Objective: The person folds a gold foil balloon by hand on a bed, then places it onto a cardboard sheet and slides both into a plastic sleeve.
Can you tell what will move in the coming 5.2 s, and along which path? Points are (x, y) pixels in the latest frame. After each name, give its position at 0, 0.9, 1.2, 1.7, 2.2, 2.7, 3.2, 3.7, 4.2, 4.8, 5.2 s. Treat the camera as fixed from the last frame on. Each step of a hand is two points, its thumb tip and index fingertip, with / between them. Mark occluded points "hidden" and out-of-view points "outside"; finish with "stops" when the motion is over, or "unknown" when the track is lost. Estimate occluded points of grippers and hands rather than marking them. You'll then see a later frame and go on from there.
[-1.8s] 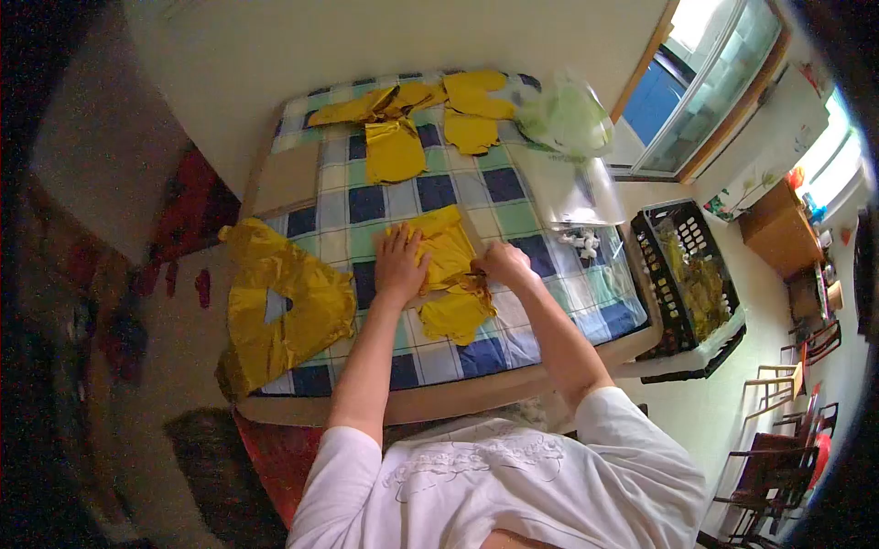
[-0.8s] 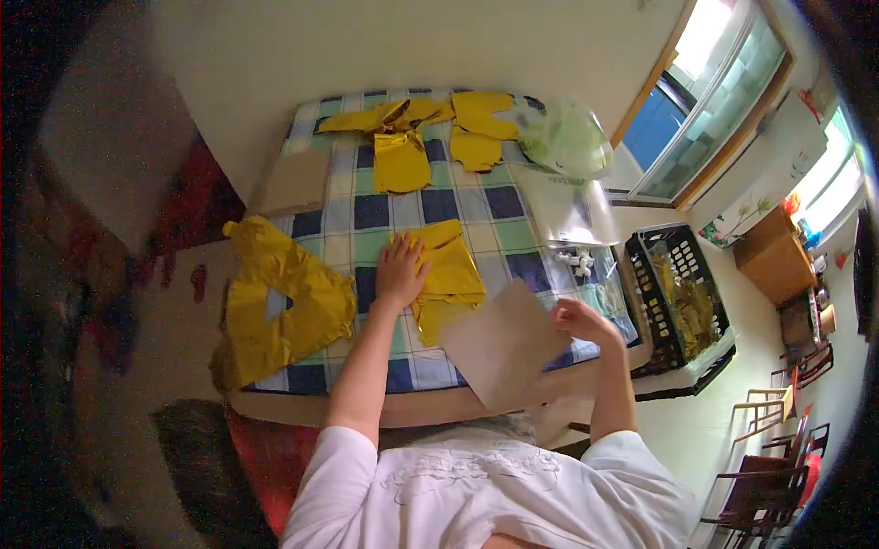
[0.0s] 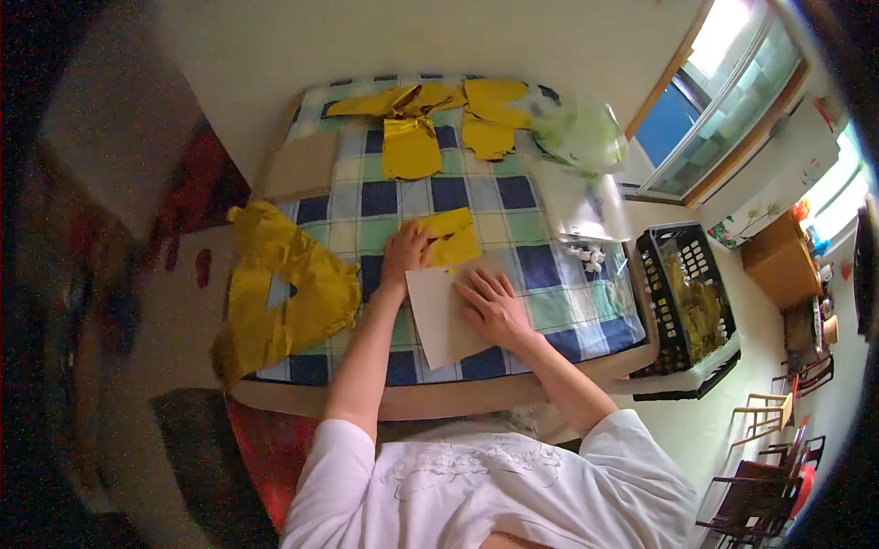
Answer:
folded gold foil balloon: (448, 239) (440, 245) (439, 244) (441, 245) (441, 245) (442, 241) (464, 301) (453, 305) (453, 310) (462, 308) (468, 306)
left hand: (430, 246)/(424, 225) (455, 342)/(453, 313) (456, 345)/(454, 314) (458, 349)/(456, 319) (458, 347)/(458, 316) (457, 348)/(456, 318) (458, 348)/(456, 316) (450, 343)/(448, 319) (436, 294)/(431, 276) (452, 302)/(438, 270) unknown
right hand: (469, 310)/(460, 284) (486, 259)/(486, 246) (472, 247)/(479, 246) (472, 246)/(477, 245) (475, 246)/(477, 247) (476, 244)/(481, 245) (499, 267)/(489, 255) (458, 313)/(447, 288) (458, 316)/(445, 297) (462, 310)/(453, 280) (482, 294)/(485, 261)

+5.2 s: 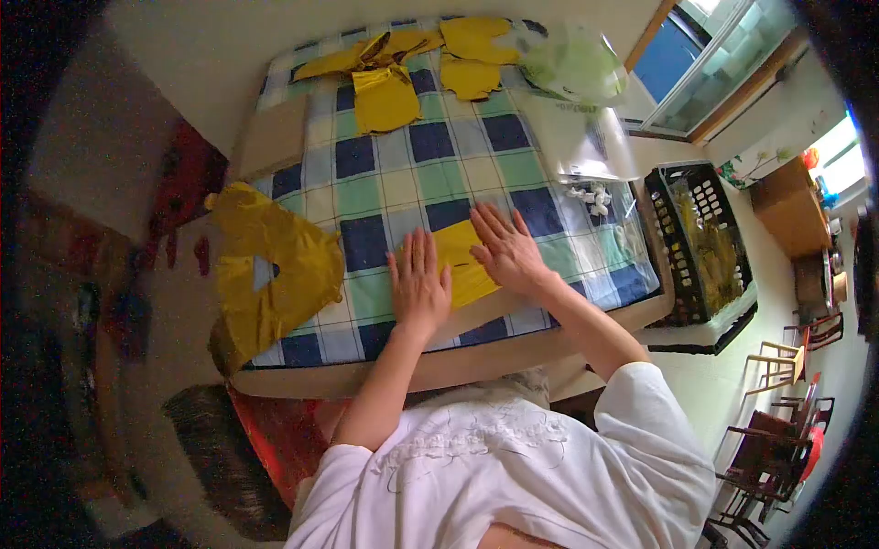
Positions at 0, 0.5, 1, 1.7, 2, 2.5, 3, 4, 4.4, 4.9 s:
folded gold foil balloon: (460, 264) (464, 259) (465, 263) (458, 260) (459, 260) (460, 261) (461, 262) (455, 276) (458, 274) (468, 234)
brown cardboard sheet: (464, 274) (464, 274) (463, 280) (472, 278) (480, 278) (480, 278) (478, 283) (466, 232) (470, 216) (470, 216)
right hand: (474, 249)/(476, 212) (475, 329)/(458, 303) (518, 277)/(516, 274) (534, 284)/(511, 275) (538, 280)/(515, 278) (536, 289)/(509, 277) (522, 272)/(528, 268) (530, 227)/(533, 222) (500, 250)/(498, 237) (526, 202)/(528, 191)

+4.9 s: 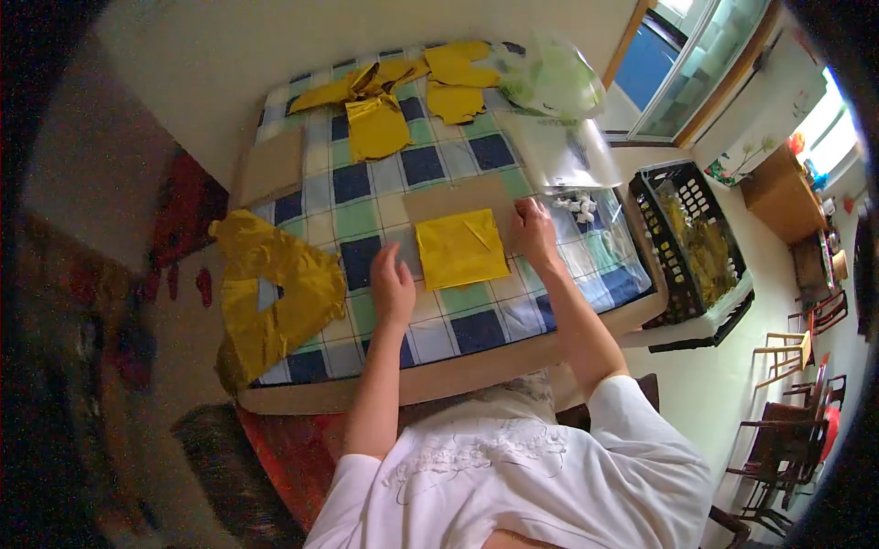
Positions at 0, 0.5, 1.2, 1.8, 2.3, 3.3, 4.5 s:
folded gold foil balloon: (461, 248) (455, 259) (496, 257) (460, 278) (454, 275) (457, 278) (445, 276)
brown cardboard sheet: (461, 214) (461, 214) (448, 221) (454, 275) stops
left hand: (401, 262)/(393, 243) (417, 281)/(408, 259) (422, 254)/(424, 232) (413, 342)/(418, 327) (413, 266)/(414, 246) (449, 267)/(435, 240) (408, 285)/(410, 273)
right hand: (514, 215)/(516, 205) (477, 230)/(479, 220) (522, 230)/(519, 222) (468, 246)/(463, 237) (463, 257)/(453, 235) (461, 262)/(451, 238) (451, 271)/(436, 247)

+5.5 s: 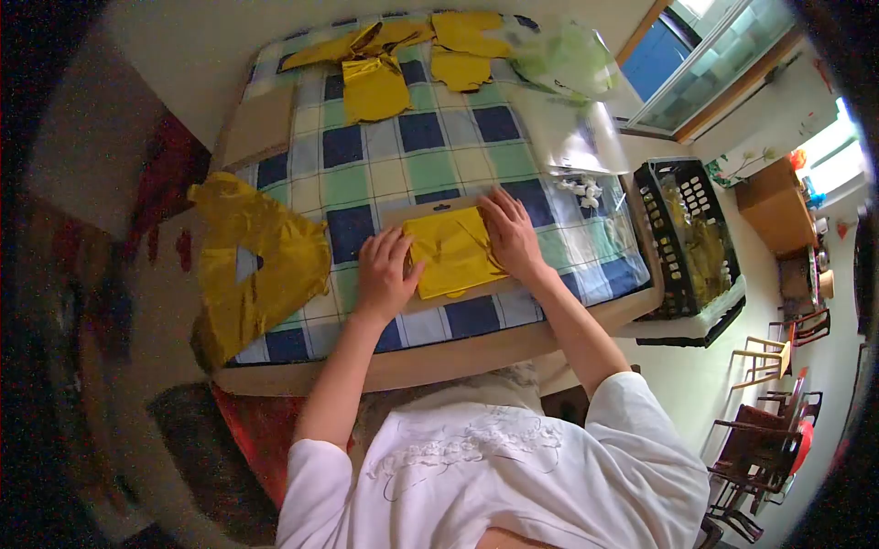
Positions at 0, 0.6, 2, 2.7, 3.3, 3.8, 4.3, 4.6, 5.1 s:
left hand: (417, 262)/(410, 235) (430, 260)/(423, 227) (445, 262)/(413, 216) (422, 294)/(437, 256) (425, 242)/(428, 228) (406, 253)/(426, 223) (417, 240)/(427, 226) stops
right hand: (489, 222)/(484, 197) (474, 234)/(468, 209) (467, 240)/(469, 206) (467, 242)/(467, 207) (518, 286)/(507, 266) (477, 303)/(454, 292) (477, 296)/(456, 281) (471, 291)/(448, 271) (471, 271)/(457, 253)

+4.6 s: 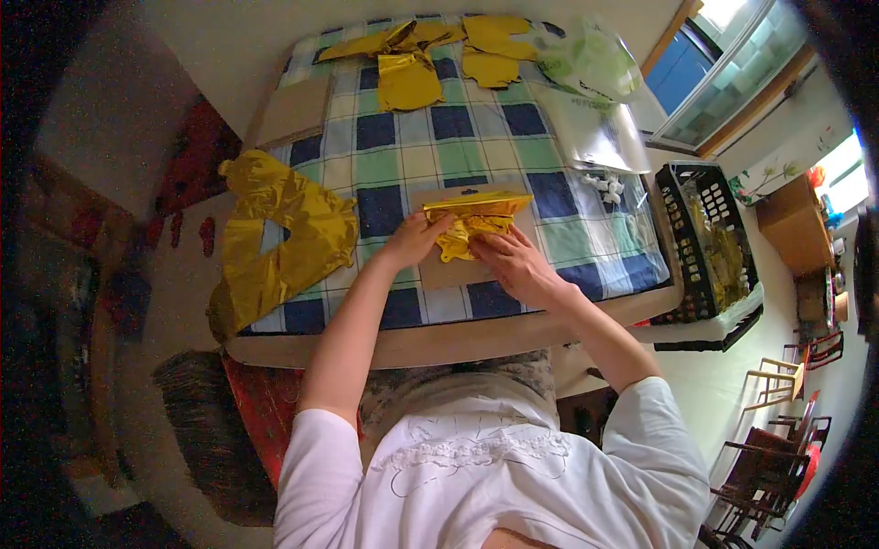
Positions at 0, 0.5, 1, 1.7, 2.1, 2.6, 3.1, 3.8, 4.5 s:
left hand: (445, 223)/(452, 214) (443, 220)/(454, 213) (451, 217)/(449, 212) (450, 221)/(452, 210) (451, 244)/(468, 218) (446, 244)/(466, 218) (444, 240)/(467, 220) (444, 240)/(468, 220) (418, 259)/(428, 236)
right hand: (494, 272)/(473, 252) (495, 252)/(483, 232) (466, 260)/(457, 234) (471, 257)/(473, 229) (477, 259)/(475, 234) (515, 309)/(509, 283) (525, 304)/(510, 282) (513, 267)/(508, 253) (461, 230)/(460, 194)

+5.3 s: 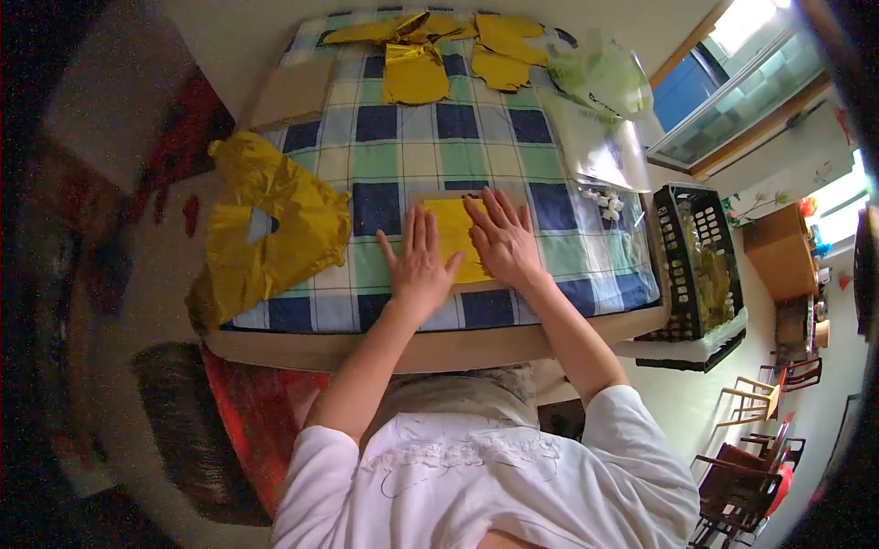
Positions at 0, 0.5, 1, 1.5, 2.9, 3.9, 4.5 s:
clear plastic sleeve: hidden hidden hidden hidden hidden (601, 144) (542, 158)
left hand: (455, 250)/(427, 211) (420, 234)/(411, 221) (425, 212)/(417, 208) (430, 218)/(415, 205) (459, 251)/(434, 206) unknown

